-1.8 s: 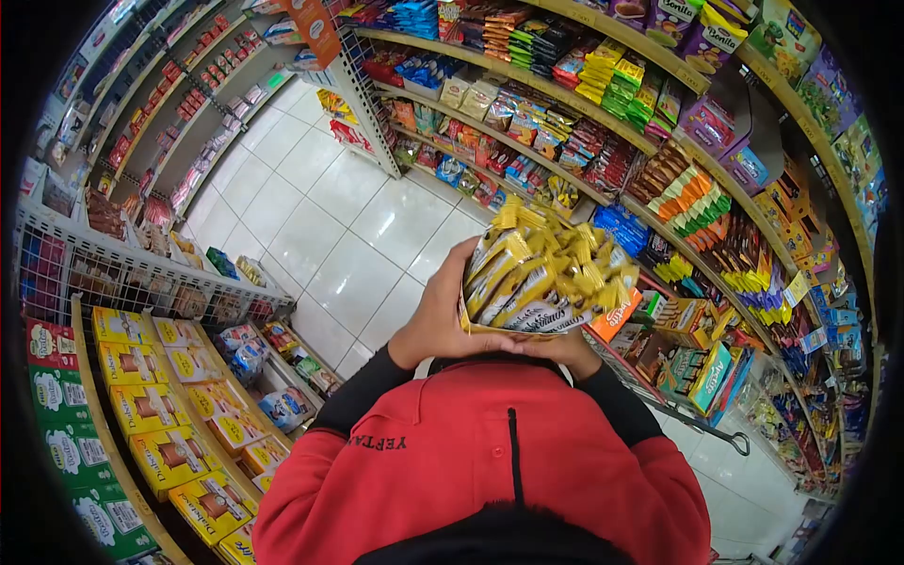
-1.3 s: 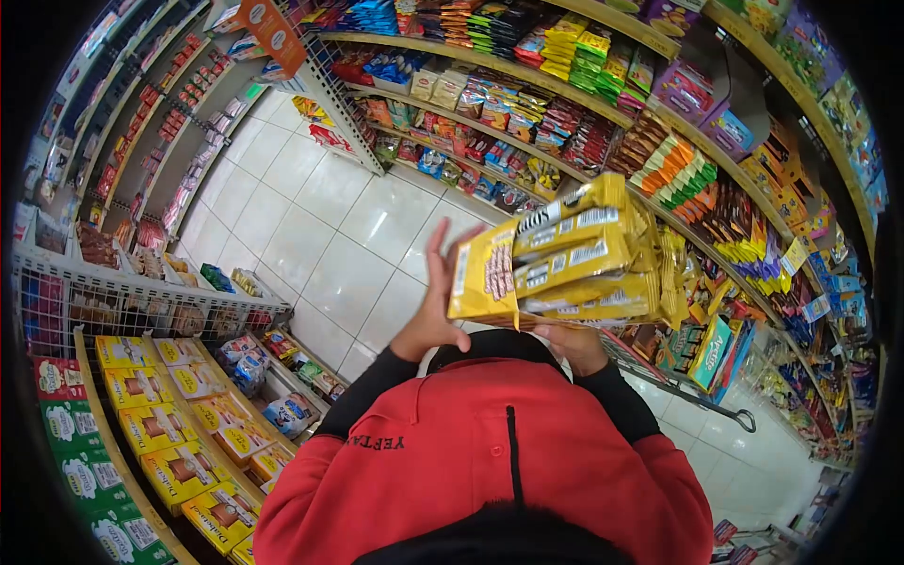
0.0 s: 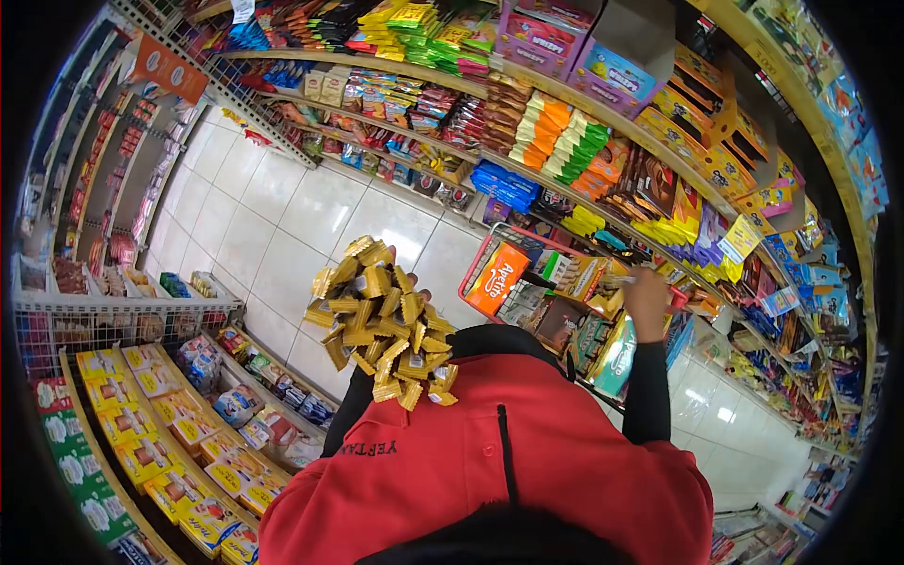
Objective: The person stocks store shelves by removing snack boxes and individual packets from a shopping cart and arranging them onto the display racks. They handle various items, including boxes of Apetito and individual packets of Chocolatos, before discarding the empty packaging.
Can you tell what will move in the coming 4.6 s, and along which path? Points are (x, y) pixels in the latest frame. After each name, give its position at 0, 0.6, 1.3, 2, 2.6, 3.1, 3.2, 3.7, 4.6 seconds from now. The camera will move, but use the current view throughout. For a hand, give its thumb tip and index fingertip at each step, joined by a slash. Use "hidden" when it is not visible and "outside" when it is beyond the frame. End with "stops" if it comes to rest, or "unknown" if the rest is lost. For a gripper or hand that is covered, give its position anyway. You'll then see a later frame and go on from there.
box of gold Chocolatos sticks: (379, 319) (384, 320) (263, 304) (292, 271) (404, 232) (450, 210) (453, 201) (437, 174) (455, 164)
bunch of gold Chocolatos packets: (619, 282) (332, 336) (151, 305) hidden hidden hidden hidden hidden hidden
left hand: (354, 294)/(397, 248) (311, 284)/(368, 254) (230, 254)/(274, 246) (264, 247)/(306, 243) (362, 231)/(393, 232) (431, 209)/(443, 193) (434, 185)/(445, 170) (430, 171)/(433, 171) (445, 170)/(442, 170)
right hand: (628, 281)/(632, 277) (421, 371)/(420, 315) (165, 342)/(158, 320) (262, 229)/(261, 191) (383, 271)/(396, 258) (425, 229)/(437, 222) (431, 210)/(444, 207) (441, 196)/(449, 199) (457, 175)/(472, 169)

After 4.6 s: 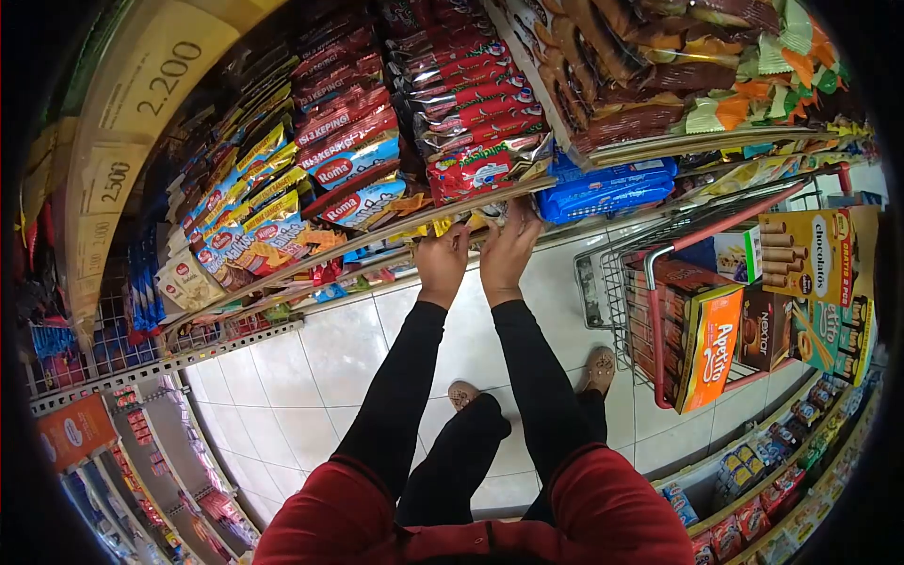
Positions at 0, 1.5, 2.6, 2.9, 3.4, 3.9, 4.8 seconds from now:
box of yellow Chocolatos sticks: (445, 226) (440, 233) (533, 370) (613, 551) hidden hidden hidden
left hand: (467, 228)/(460, 232) (457, 264)/(448, 241) (480, 348)/(531, 330) (477, 451)/(560, 363) unknown
right hand: (495, 223)/(513, 194) (474, 234)/(474, 226) (552, 427)/(545, 416) outside/(743, 497) unknown

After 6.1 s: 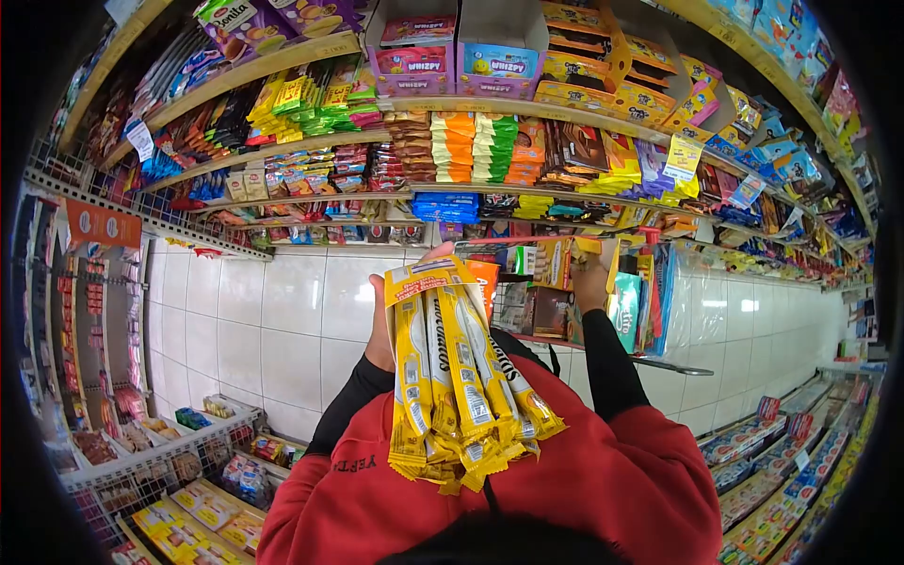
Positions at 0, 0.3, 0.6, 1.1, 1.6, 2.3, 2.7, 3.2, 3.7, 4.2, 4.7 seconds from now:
box of yellow Chocolatos sticks: (452, 367) (484, 368) (499, 366) (521, 370) (534, 375) (493, 380) (490, 382) (496, 389) (439, 411) (466, 404) (457, 387)
bunch of yellow Chocolatos packets: hidden hidden (578, 258) (686, 326) (555, 391) (505, 360) (504, 362) (510, 367) hidden hidden hidden
yellow Chocolatos stick packet: hidden hidden hidden hidden hidden hidden hidden hidden hidden (636, 235) (556, 388)
left hand: (364, 272)/(441, 245) (389, 269)/(471, 245) (394, 270)/(483, 246) (417, 266)/(513, 243) (443, 282)/(534, 257) (374, 310)/(467, 260) (371, 310)/(464, 262) (373, 317)/(468, 268) (340, 365)/(401, 277) (359, 339)/(443, 276) (348, 314)/(448, 254)
right hand: (574, 270)/(588, 262) (570, 271)/(577, 264) (584, 257)/(580, 252) (754, 350)/(769, 323) (538, 418)/(509, 384) (571, 255)/(576, 251) (571, 261)/(586, 259) (569, 263)/(574, 263) (572, 262)/(577, 264) (703, 253)/(707, 239) (642, 429)/(652, 420)

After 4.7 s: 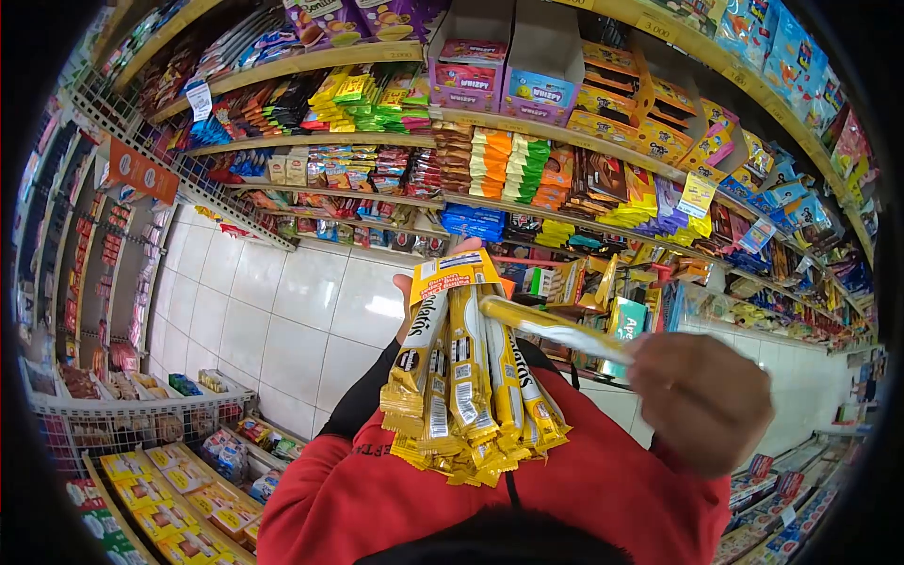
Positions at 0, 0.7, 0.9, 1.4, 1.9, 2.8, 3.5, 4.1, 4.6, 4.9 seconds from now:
box of yellow Chocolatos sticks: (466, 363) (442, 341) (447, 340) (474, 348) (491, 360) (487, 352) (465, 351) (491, 364) (516, 369) (524, 365)
yellow Chocolatos stick packet: hidden hidden hidden hidden (597, 261) (531, 330) hidden hidden hidden hidden
yellow Chocolatos stick packet: hidden hidden hidden hidden hidden hidden hidden hidden (612, 257) (650, 248)
left hand: (379, 277)/(476, 242) (365, 250)/(451, 215) (371, 253)/(455, 220) (396, 262)/(478, 229) (408, 274)/(489, 241) (405, 258)/(506, 237) (388, 271)/(487, 242) (411, 290)/(496, 246) (431, 298)/(514, 255) (449, 283)/(527, 248)
right hand: (638, 382)/(647, 366) (580, 224)/(574, 222) (585, 272)/(590, 275) (584, 281)/(603, 255) (597, 266)/(598, 272) (565, 390)/(578, 392) (584, 259)/(587, 262) (598, 279)/(600, 269) (630, 240)/(628, 232) (746, 207)/(743, 196)

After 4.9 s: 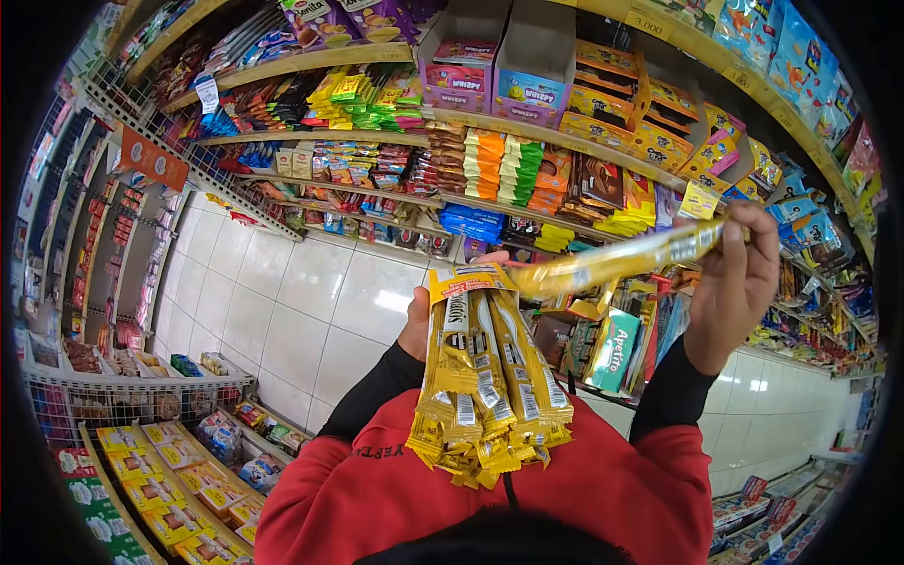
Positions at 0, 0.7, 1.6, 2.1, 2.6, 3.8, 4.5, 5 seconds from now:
box of yellow Chocolatos sticks: (483, 370) (449, 341) (421, 328) (431, 347) (449, 362) (462, 379) (460, 369) (467, 370)
yellow Chocolatos stick packet: (619, 258) (427, 292) (416, 290) hidden hidden hidden hidden hidden
yellow Chocolatos stick packet: hidden hidden hidden hidden hidden (469, 360) (474, 333) (484, 329)
left hand: (408, 284)/(501, 252) (383, 261)/(467, 239) (365, 259)/(431, 250) (337, 272)/(417, 241) (358, 285)/(435, 257) (374, 284)/(469, 266) (357, 287)/(439, 263) (368, 281)/(449, 261)
right hand: (732, 218)/(730, 205) (474, 327)/(446, 294) (528, 272)/(416, 287) (576, 255)/(579, 257) (582, 281)/(586, 285) (507, 430)/(472, 407) (577, 290)/(582, 294) (590, 276)/(593, 279)

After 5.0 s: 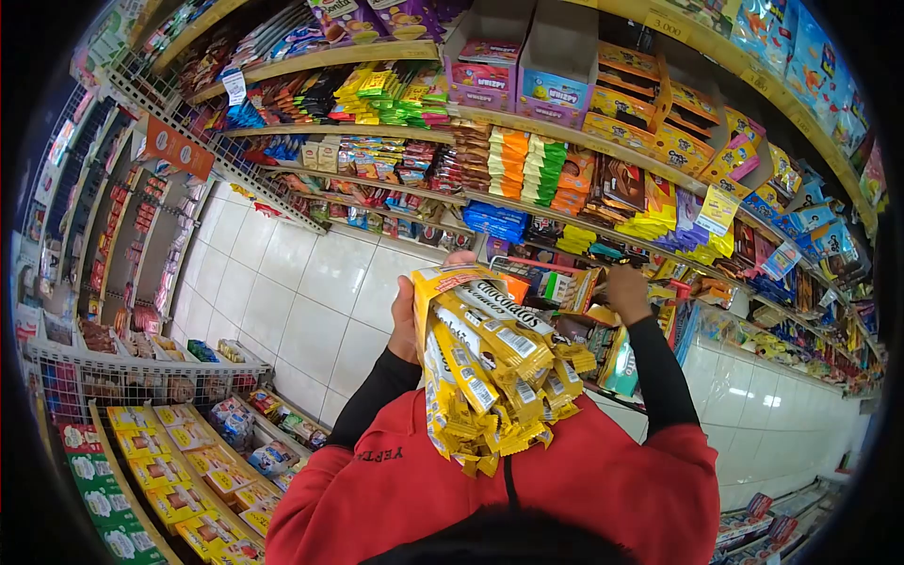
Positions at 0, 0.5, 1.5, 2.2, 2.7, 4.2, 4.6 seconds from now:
box of yellow Chocolatos sticks: (483, 362) (490, 362) (429, 358) (360, 262) (335, 223) (419, 227) (440, 219)
yellow Chocolatos stick packet: (599, 292) (521, 379) (399, 294) hidden hidden hidden hidden
left hand: (390, 269)/(470, 254) (408, 262)/(491, 258) (356, 275)/(427, 264) unknown
right hand: (610, 278)/(612, 281) (634, 435)/(621, 418) (418, 332)/(372, 298) (321, 179)/(323, 162) (321, 265)/(334, 247) (428, 223)/(438, 221) (433, 218)/(448, 215)

